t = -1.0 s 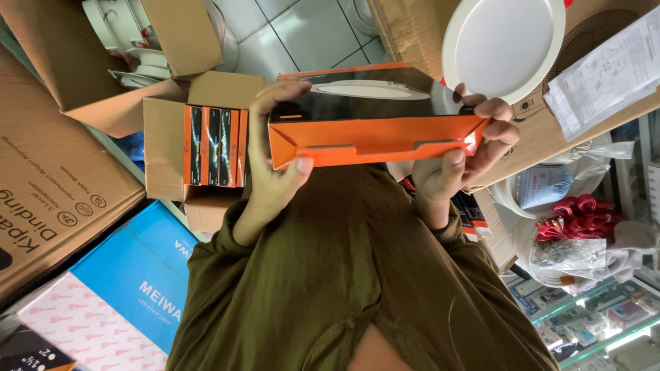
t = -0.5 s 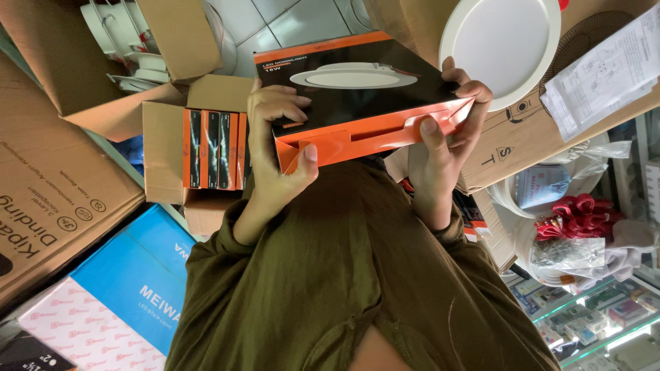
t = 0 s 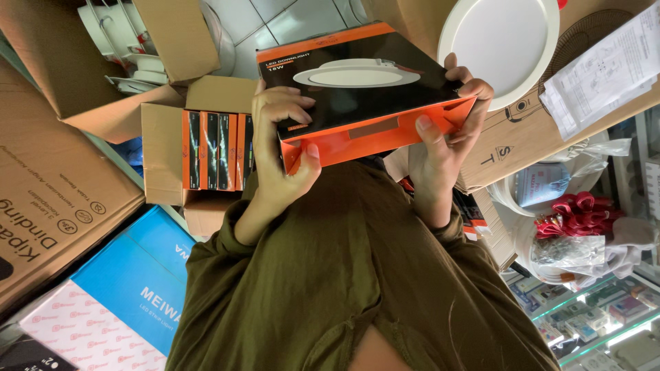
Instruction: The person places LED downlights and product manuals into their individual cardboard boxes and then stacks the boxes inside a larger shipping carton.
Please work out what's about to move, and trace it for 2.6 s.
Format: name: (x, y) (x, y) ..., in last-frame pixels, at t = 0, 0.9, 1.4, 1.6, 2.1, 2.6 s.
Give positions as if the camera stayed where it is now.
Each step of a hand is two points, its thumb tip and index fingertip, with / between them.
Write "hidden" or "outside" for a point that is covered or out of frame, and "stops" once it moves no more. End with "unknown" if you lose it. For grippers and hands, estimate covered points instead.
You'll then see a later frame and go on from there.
black and orange LED downlight box: (361, 95) (348, 100) (309, 95) (384, 48) (349, 65) (364, 109)
left hand: (315, 139)/(300, 120) (326, 174)/(283, 125) (338, 161)/(307, 109) (268, 119)/(186, 81) (294, 123)/(274, 97) (307, 131)/(257, 55)
right hand: (420, 120)/(458, 95) (393, 162)/(443, 106) (381, 125)/(393, 89) (390, 111)/(417, 77) (422, 127)/(412, 76) (467, 123)/(478, 85)

